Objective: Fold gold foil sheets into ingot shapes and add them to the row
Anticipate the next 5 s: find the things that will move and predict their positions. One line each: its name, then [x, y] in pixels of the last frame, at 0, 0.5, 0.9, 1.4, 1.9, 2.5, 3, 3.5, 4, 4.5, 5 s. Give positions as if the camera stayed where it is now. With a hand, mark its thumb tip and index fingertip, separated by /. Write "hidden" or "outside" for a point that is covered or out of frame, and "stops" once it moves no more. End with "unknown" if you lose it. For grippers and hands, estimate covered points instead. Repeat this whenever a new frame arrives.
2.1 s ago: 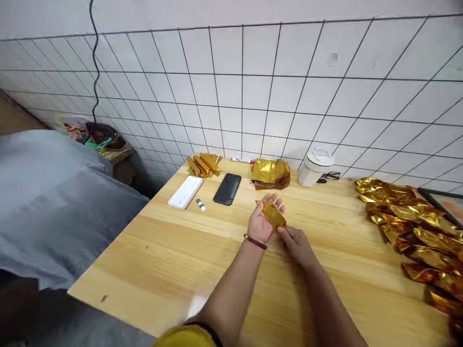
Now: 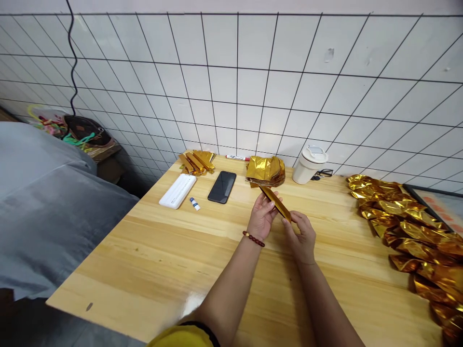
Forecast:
gold foil sheet: [276, 203] [277, 201] [275, 207] [273, 205] [276, 204] [279, 204] [282, 205] [285, 207] [279, 204] [281, 206] [284, 207]
left hand: [275, 202]/[269, 192] [276, 205]/[270, 191] [273, 204]/[269, 192] [272, 207]/[270, 193] [276, 209]/[268, 192] [283, 208]/[273, 194] [284, 210]/[275, 194] [287, 214]/[279, 195] [277, 204]/[268, 193] [279, 207]/[272, 199] [282, 209]/[275, 199]
right hand: [285, 220]/[286, 215] [284, 220]/[283, 219] [282, 221]/[282, 215] [287, 219]/[283, 215] [294, 217]/[291, 211] [299, 214]/[296, 209] [302, 214]/[298, 209] [308, 213]/[302, 210] [294, 217]/[295, 210] [292, 217]/[294, 216] [292, 218]/[297, 208]

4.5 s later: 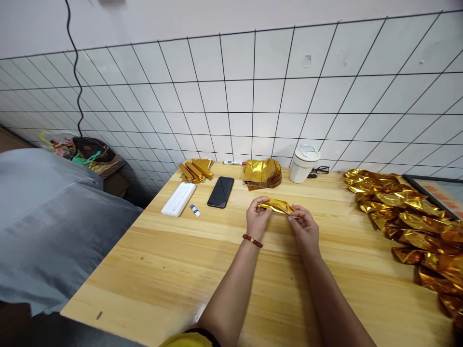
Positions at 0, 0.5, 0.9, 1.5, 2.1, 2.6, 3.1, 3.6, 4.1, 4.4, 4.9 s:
gold foil sheet: [277, 206] [280, 207] [283, 208] [291, 210] [290, 219] [291, 218] [291, 222] stops
left hand: [275, 208]/[268, 199] [278, 209]/[271, 199] [275, 213]/[277, 203] [282, 215]/[287, 206] [283, 222]/[288, 218] [282, 225]/[285, 225] [281, 223]/[285, 225] [278, 219]/[281, 216] [282, 226]/[284, 226] [282, 226]/[284, 227] [279, 223]/[279, 222]
right hand: [289, 216]/[291, 215] [289, 216]/[293, 207] [292, 217]/[292, 214] [303, 214]/[305, 210] [303, 224]/[302, 223] [301, 224]/[300, 224] [302, 225]/[300, 223] [302, 220]/[302, 218] [300, 227]/[301, 221] [300, 227]/[301, 229] [297, 227]/[300, 216]

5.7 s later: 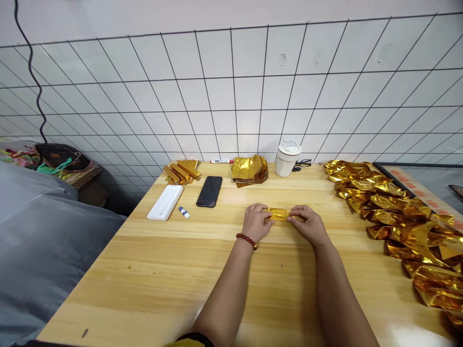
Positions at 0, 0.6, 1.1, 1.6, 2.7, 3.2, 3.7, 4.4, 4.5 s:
gold foil sheet: [279, 214] [280, 211] [274, 206] [278, 204] [277, 204] [277, 205] [279, 206] [283, 206] [283, 205]
left hand: [274, 222]/[274, 217] [274, 214]/[274, 210] [269, 206]/[261, 192] [271, 202]/[270, 199] [266, 198]/[268, 196] [266, 199]/[267, 193] [270, 200]/[274, 196] [273, 203]/[275, 195] [275, 204]/[279, 196]
right hand: [288, 217]/[288, 215] [291, 210]/[288, 210] [287, 208]/[284, 209] [287, 203]/[287, 198] [289, 202]/[283, 200] [290, 202]/[286, 199] [287, 204]/[284, 199] [294, 201]/[286, 201] [294, 201]/[287, 201]

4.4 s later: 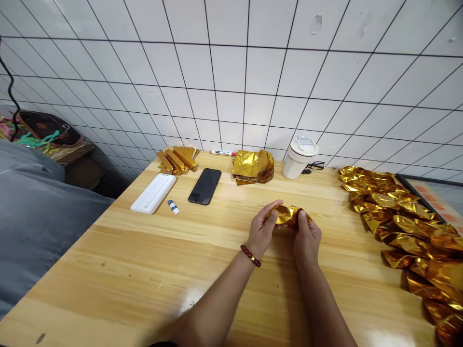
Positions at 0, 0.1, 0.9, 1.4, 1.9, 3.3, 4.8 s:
gold foil sheet: [288, 215] [289, 215] [281, 218] [276, 216] [282, 214] [277, 207] [310, 233]
left hand: [277, 211]/[281, 201] [280, 214]/[285, 204] [267, 205]/[277, 205] [263, 200]/[272, 200] [275, 209]/[273, 195] [259, 198]/[253, 190] unknown
right hand: [302, 211]/[292, 209] [302, 211]/[292, 208] [297, 214]/[285, 212] [289, 216]/[283, 212] [297, 211]/[288, 213] [295, 213]/[284, 216] [330, 244]/[317, 238]

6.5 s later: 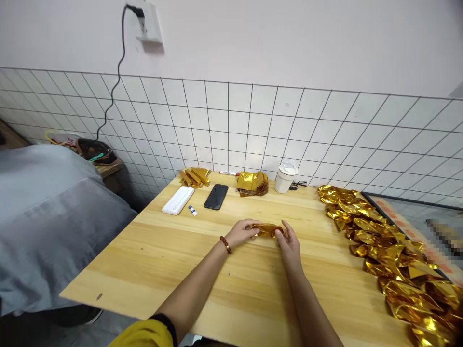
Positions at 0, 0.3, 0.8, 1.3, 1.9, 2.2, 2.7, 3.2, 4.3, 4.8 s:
left hand: [263, 233]/[263, 226] [258, 223]/[262, 222] [256, 221]/[260, 221] [255, 220]/[259, 220] [260, 225]/[263, 222] [263, 228]/[264, 218] [262, 227]/[267, 224] [261, 226]/[264, 221] [260, 231]/[260, 221] [258, 225]/[264, 220]
right hand: [277, 232]/[281, 222] [275, 233]/[276, 228] [272, 236]/[273, 226] [272, 237]/[271, 227] [279, 235]/[276, 227] [286, 231]/[281, 224] [283, 232]/[276, 227] [278, 233]/[274, 228] [272, 234]/[271, 229] [273, 235]/[267, 231]

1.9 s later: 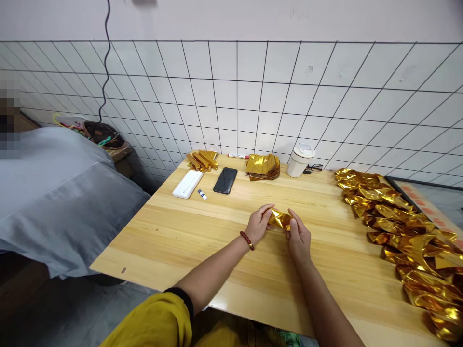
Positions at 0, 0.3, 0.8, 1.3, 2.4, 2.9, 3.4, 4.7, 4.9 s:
right hand: [291, 220]/[288, 211] [299, 216]/[294, 208] [296, 217]/[288, 211] [291, 217]/[286, 212] [285, 219]/[282, 213] [285, 219]/[278, 215] [290, 217]/[282, 211] [292, 218]/[286, 211] [294, 218]/[286, 210]

